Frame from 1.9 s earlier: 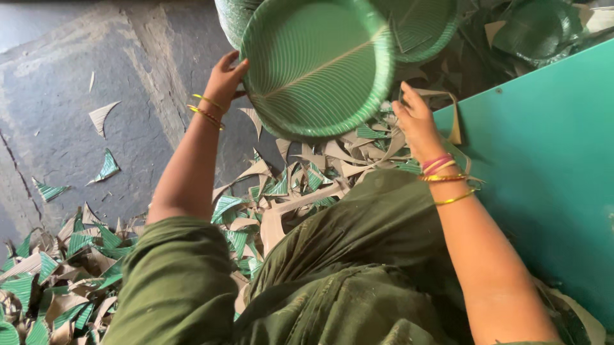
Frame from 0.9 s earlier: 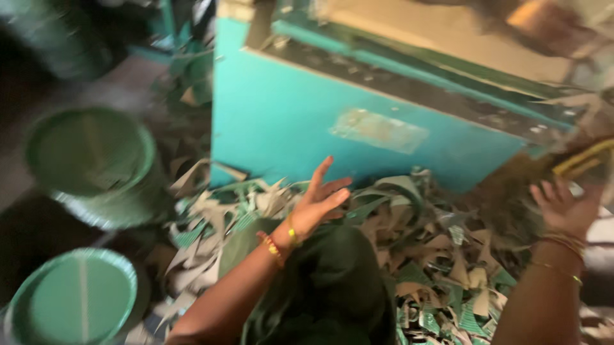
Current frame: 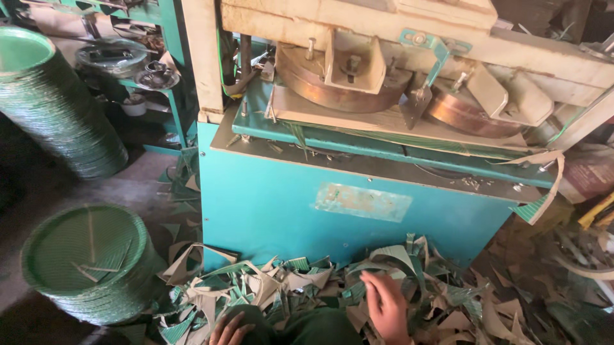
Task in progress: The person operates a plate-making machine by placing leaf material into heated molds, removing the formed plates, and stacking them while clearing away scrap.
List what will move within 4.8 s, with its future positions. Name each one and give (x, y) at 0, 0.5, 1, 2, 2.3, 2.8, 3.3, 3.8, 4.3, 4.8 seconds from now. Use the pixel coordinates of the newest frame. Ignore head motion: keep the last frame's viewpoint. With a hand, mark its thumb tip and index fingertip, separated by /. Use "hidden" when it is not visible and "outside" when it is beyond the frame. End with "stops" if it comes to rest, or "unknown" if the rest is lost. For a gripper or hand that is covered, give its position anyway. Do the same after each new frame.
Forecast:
green leaf-pattern plate: hidden hidden hidden hidden hidden hidden (347, 123) (325, 233) (308, 241) (320, 235)
green leaf-pattern plate: hidden hidden hidden hidden hidden hidden hidden (440, 159) (403, 226) (484, 237)
green and brown partial plate: hidden hidden hidden hidden hidden hidden hidden (451, 166) (412, 231) (492, 247)
green and brown partial plate: hidden hidden hidden hidden hidden hidden (347, 134) (309, 233) (300, 243) (304, 237)
left hand: (248, 333)/(253, 318) outside/(249, 320) outside/(249, 323) (291, 334)/(289, 312) (303, 334)/(308, 319) (322, 246)/(320, 222) (333, 130)/(312, 145) (266, 236)/(259, 220) (255, 256)/(259, 249) (257, 255)/(259, 246)
right hand: (370, 283)/(366, 274) (383, 299)/(386, 282) (506, 307)/(521, 263) (341, 322)/(343, 309) (383, 329)/(377, 322) (437, 273)/(429, 266) (519, 179)/(539, 175) (493, 178)/(515, 171) (437, 252)/(438, 240) (489, 286)/(496, 280)

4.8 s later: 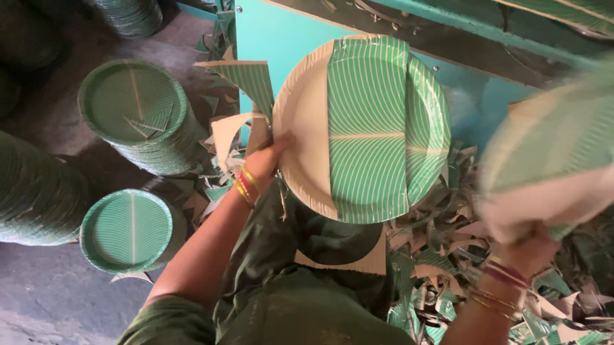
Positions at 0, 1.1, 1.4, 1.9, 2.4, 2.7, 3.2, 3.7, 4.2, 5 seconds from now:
green leaf-pattern plate: (361, 129) (401, 85) (393, 89) (336, 117) hidden hidden hidden hidden hidden hidden
green leaf-pattern plate: (556, 158) (401, 179) (389, 186) (335, 201) (335, 213) (333, 209) (323, 221) (343, 231) stops
green and brown partial plate: (556, 172) (407, 182) (396, 188) (347, 202) (374, 225) (526, 198) hidden hidden hidden hidden
green and brown partial plate: (342, 129) (389, 76) (376, 84) (329, 113) hidden hidden hidden hidden hidden hidden
green leaf-pattern plate: hidden hidden hidden hidden hidden hidden hidden outside (338, 129) (390, 73)
green leaf-pattern plate: hidden hidden hidden hidden hidden hidden hidden hidden outside (359, 171)
left hand: (290, 141)/(293, 132) (307, 124)/(316, 123) (287, 125)/(282, 123) (292, 157)/(291, 142) (294, 168)/(290, 153) (282, 171)/(278, 148) (267, 185)/(257, 171) outside/(370, 3) (285, 98)/(284, 92) (317, 93)/(318, 77)
right hand: (535, 211)/(544, 206) (465, 199)/(472, 191) (457, 197)/(461, 194) (396, 202)/(416, 184) (334, 198)/(323, 195) (520, 190)/(519, 182) (406, 207)/(401, 197) outside outside (421, 153)/(444, 129)

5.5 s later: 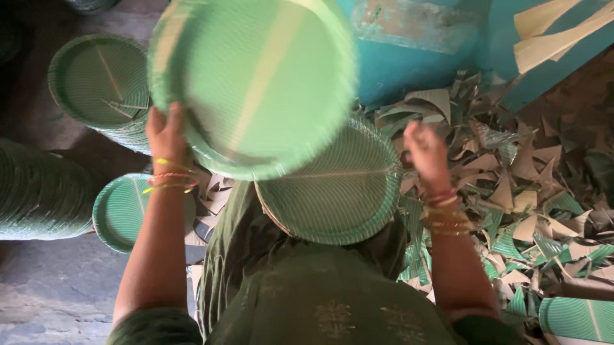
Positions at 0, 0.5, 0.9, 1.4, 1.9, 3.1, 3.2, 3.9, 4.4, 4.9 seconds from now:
green leaf-pattern plate: (331, 187) (346, 177) hidden hidden hidden hidden hidden hidden hidden hidden
green and brown partial plate: hidden hidden hidden (311, 168) (365, 130) hidden hidden hidden hidden hidden
green leaf-pattern plate: (254, 79) (246, 99) (303, 119) (123, 96) (171, 90) (321, 182) (321, 182) (309, 100) (246, 78) (160, 103)
left hand: (175, 106)/(174, 101) (187, 136)/(191, 124) (202, 129)/(201, 120) (183, 156)/(193, 145) (205, 153)/(215, 148) (262, 81)/(254, 63) (293, 72)/(282, 51) (253, 120)/(245, 124) (211, 140)/(207, 135) (147, 172)/(160, 167)
right hand: (405, 131)/(406, 125) (401, 165)/(410, 150) (439, 93)/(415, 81) (363, 159)/(378, 140) (402, 154)/(398, 143) (461, 126)/(450, 118) (468, 114)/(459, 104) (335, 210)/(343, 172) (288, 207)/(288, 170) (425, 128)/(425, 127)

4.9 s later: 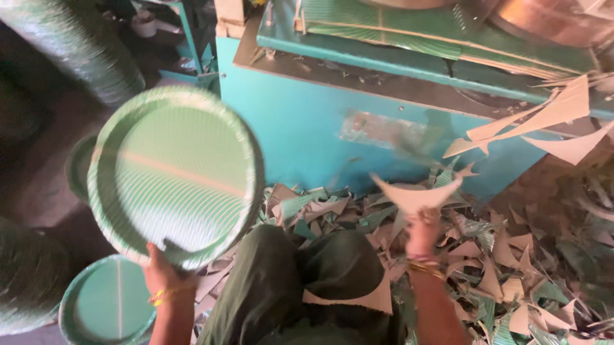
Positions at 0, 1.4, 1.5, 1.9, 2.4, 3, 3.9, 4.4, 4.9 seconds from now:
green leaf-pattern plate: (175, 177) (299, 199) (315, 205) (333, 274) (328, 278) stops
green leaf-pattern plate: hidden hidden hidden hidden hidden hidden (419, 94) (295, 190) (393, 149)
green leaf-pattern plate: hidden hidden hidden hidden hidden hidden (533, 69) (455, 130) (367, 246)
left hand: (148, 243)/(161, 238) (235, 224)/(227, 214) (242, 224)/(244, 218) (269, 257)/(258, 245) (266, 268)/(255, 251) (246, 266)/(231, 249) (363, 81)/(333, 71) (249, 180)/(249, 180) (324, 159)/(317, 145)
right hand: (416, 209)/(416, 208) (426, 200)/(437, 189) (431, 209)/(434, 200) (405, 273)/(406, 258) (395, 283)/(395, 268) (399, 290)/(400, 271) (562, 106)/(587, 105) (502, 157)/(507, 146) (431, 236)/(447, 216)

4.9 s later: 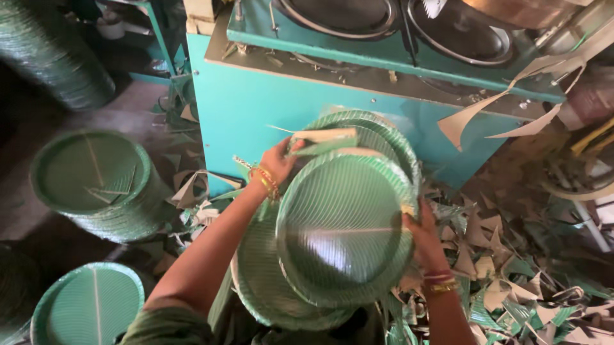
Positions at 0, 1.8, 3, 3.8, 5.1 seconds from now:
green leaf-pattern plate: (365, 134) (445, 107) hidden hidden hidden
green leaf-pattern plate: (347, 228) (607, 235) (368, 153) (314, 247) (305, 267)
left hand: (301, 147)/(295, 135) (369, 103)/(364, 95) (301, 180)/(286, 159) (259, 240)/(248, 218) (289, 246)/(276, 216)
right hand: (404, 214)/(418, 195) outside (398, 223)/(397, 212) (382, 246)/(392, 229) (334, 259)/(343, 236)

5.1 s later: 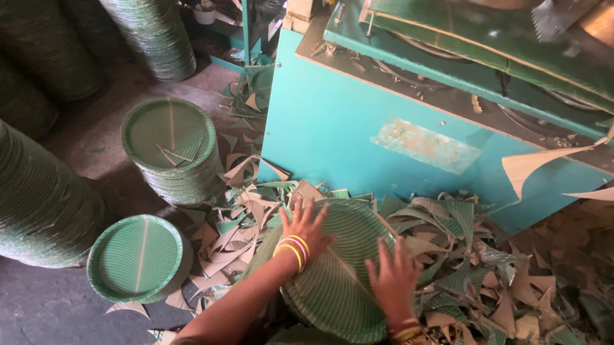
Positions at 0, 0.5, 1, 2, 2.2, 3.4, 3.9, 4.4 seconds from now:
left hand: (329, 237)/(322, 205) (329, 242)/(321, 215) (327, 242)/(319, 214) (329, 243)/(315, 214) (329, 244)/(316, 214) (323, 239)/(316, 214) (342, 194)/(331, 165) (442, 60)/(389, 74)
right hand: (369, 261)/(383, 242) (362, 261)/(372, 245) (373, 253)/(391, 240) (377, 263)/(382, 250) (380, 262)/(391, 249) (404, 268)/(406, 263) (448, 250)/(452, 243) (567, 144)/(593, 144)

